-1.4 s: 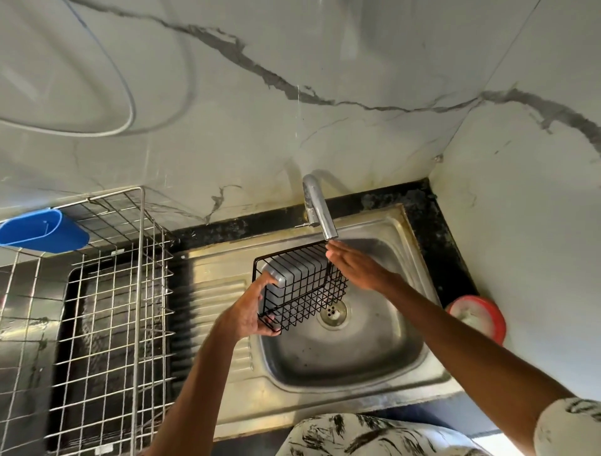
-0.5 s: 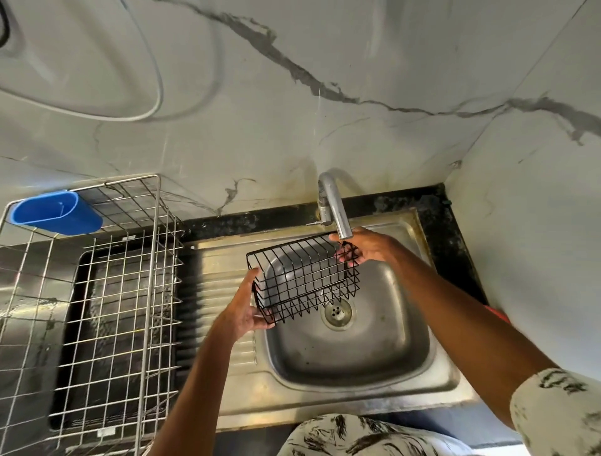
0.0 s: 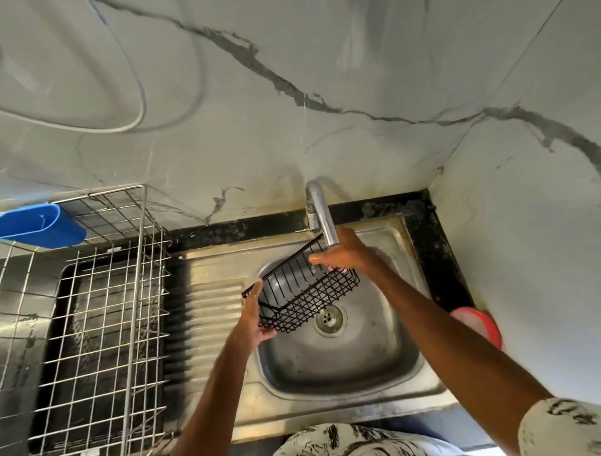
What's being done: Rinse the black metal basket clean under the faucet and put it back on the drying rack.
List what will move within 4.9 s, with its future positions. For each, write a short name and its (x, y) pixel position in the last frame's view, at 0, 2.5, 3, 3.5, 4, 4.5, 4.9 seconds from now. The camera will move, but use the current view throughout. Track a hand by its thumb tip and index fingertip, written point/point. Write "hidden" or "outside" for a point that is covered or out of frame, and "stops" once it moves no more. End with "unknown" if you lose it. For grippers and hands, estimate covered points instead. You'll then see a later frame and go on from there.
black wire basket: (302, 284) (346, 300) (319, 293) (327, 302) (329, 302) (308, 293) (324, 305)
left hand: (269, 277)/(260, 296) (312, 306)/(300, 264) (299, 268)/(306, 274) (298, 259)/(299, 266) (277, 271)/(298, 280) (290, 256)/(290, 265) (315, 257)/(309, 267)

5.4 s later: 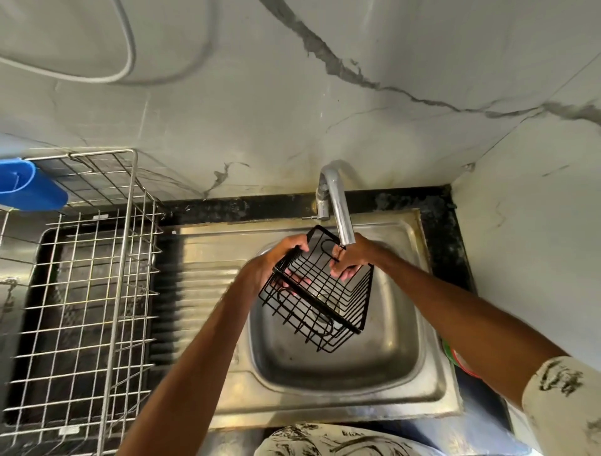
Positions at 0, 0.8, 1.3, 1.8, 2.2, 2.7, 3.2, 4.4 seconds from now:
black wire basket: (317, 289) (317, 283) (315, 281) (316, 275) (320, 279) (323, 281) (320, 275) (309, 254)
left hand: (312, 245)/(307, 254) (306, 245)/(304, 267) (316, 258)/(295, 263) (323, 245)/(286, 256) (328, 244)/(294, 259) (331, 259)/(301, 266) (315, 258)/(292, 260) (317, 251)/(278, 246)
right hand: (332, 277)/(335, 268) (335, 256)/(331, 264) (342, 244)/(339, 228) (331, 295)/(322, 264) (328, 278)/(320, 248) (334, 267)/(326, 252) (327, 272)/(312, 243) (350, 297)/(331, 283)

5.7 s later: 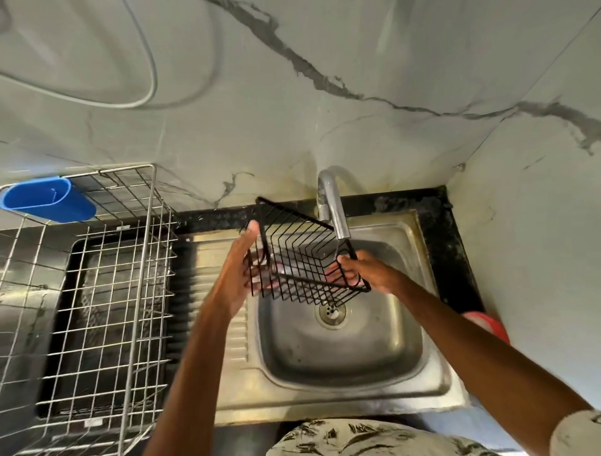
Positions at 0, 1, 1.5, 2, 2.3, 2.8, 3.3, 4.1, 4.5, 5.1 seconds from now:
black wire basket: (303, 256) (303, 261) (300, 264) (294, 264) (290, 258) (303, 278) (313, 284) (321, 279) (321, 274) (315, 269)
left hand: (258, 225)/(256, 229) (284, 239)/(267, 225) (289, 250)/(265, 229) (284, 253)/(256, 231) (277, 247)/(248, 227) (299, 288)/(265, 273) (296, 243)/(299, 247) (315, 256)/(310, 258) (321, 252)/(304, 258) (322, 258)/(299, 247)
right hand: (341, 261)/(334, 273) (341, 270)/(328, 245) (340, 279)/(322, 263) (338, 291)/(324, 279) (337, 264)/(326, 250) (333, 274)/(328, 283) (330, 266)/(328, 278) (333, 284)/(326, 262) (328, 275)/(320, 252) (339, 292)/(322, 267)

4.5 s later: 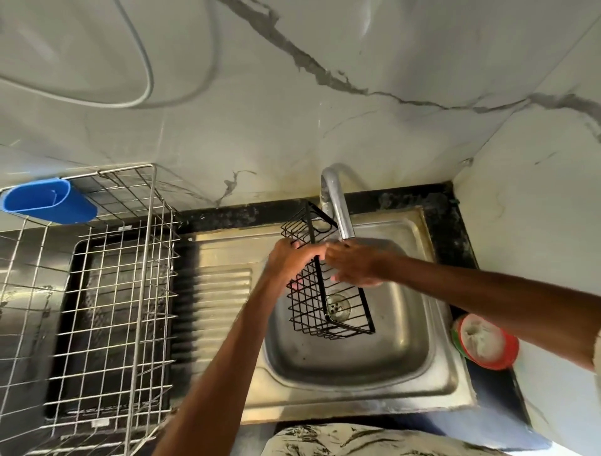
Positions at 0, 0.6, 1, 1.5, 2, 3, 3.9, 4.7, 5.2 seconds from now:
black wire basket: (325, 275) (319, 269) (323, 270) (319, 250) (317, 251) (352, 286) (362, 277) (352, 264) (343, 259)
left hand: (325, 252)/(308, 258) (327, 259)/(303, 248) (327, 258)/(308, 251) (327, 247)/(306, 246) (320, 250)/(307, 256) (331, 263)/(317, 266) (338, 268)/(323, 261) (332, 262)/(326, 255) (325, 263)/(321, 248)
right hand: (332, 275)/(324, 251) (344, 292)/(326, 267) (342, 288)/(327, 260) (338, 269)/(323, 241) (345, 265)/(327, 241) (369, 261)/(357, 278) (317, 278)/(326, 243) (333, 261)/(347, 235) (320, 277)/(324, 246)

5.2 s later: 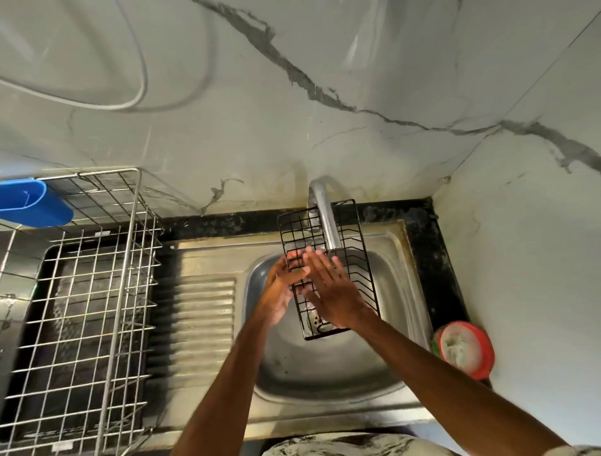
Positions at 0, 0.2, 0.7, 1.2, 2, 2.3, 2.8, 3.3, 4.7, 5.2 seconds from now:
black wire basket: (329, 269) (326, 264) (328, 262) (331, 264) (331, 266) (332, 277) (326, 286) (326, 282) (288, 302) (281, 332)
left hand: (311, 272)/(306, 257) (309, 269)/(303, 255) (313, 258)/(301, 249) (318, 264)/(309, 252) (322, 261)/(311, 248) (321, 270)/(311, 257) (325, 274)/(304, 260) (315, 264)/(298, 266) (295, 286)/(269, 287) (289, 287)/(288, 287)
right hand: (306, 287)/(309, 256) (300, 288)/(310, 255) (340, 244)/(306, 258) (339, 258)/(310, 276) (343, 251)/(323, 270) (331, 273)/(319, 297) (320, 261)/(312, 268) (324, 291)/(325, 302) (334, 232)/(321, 232) (296, 313)/(303, 293)

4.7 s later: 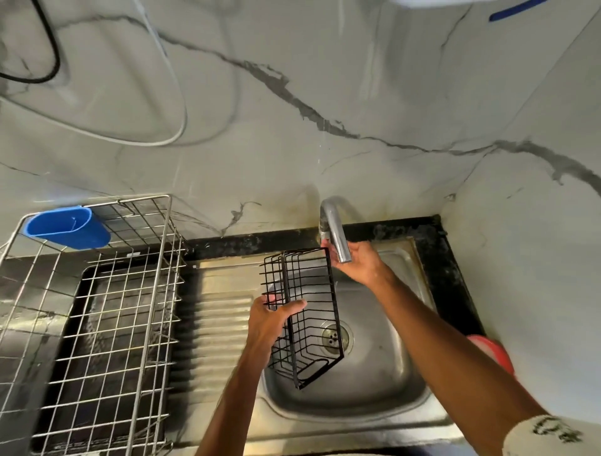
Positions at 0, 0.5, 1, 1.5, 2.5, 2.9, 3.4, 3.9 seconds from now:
black wire basket: (303, 314) (298, 340) (292, 336) (267, 303) (148, 399) (8, 372) (71, 362) (76, 352)
left hand: (309, 298)/(285, 300) (304, 296)/(303, 298) (291, 321)/(313, 324) (238, 356)/(227, 273) (119, 389)/(83, 422) outside (43, 351)/(45, 330) (54, 344)/(18, 357)
right hand: (346, 249)/(333, 249) (311, 321)/(317, 305) (293, 353)/(340, 299) (290, 330)/(338, 266) (138, 435)/(242, 338) outside/(80, 338) (66, 355)/(130, 322) (87, 344)/(140, 313)

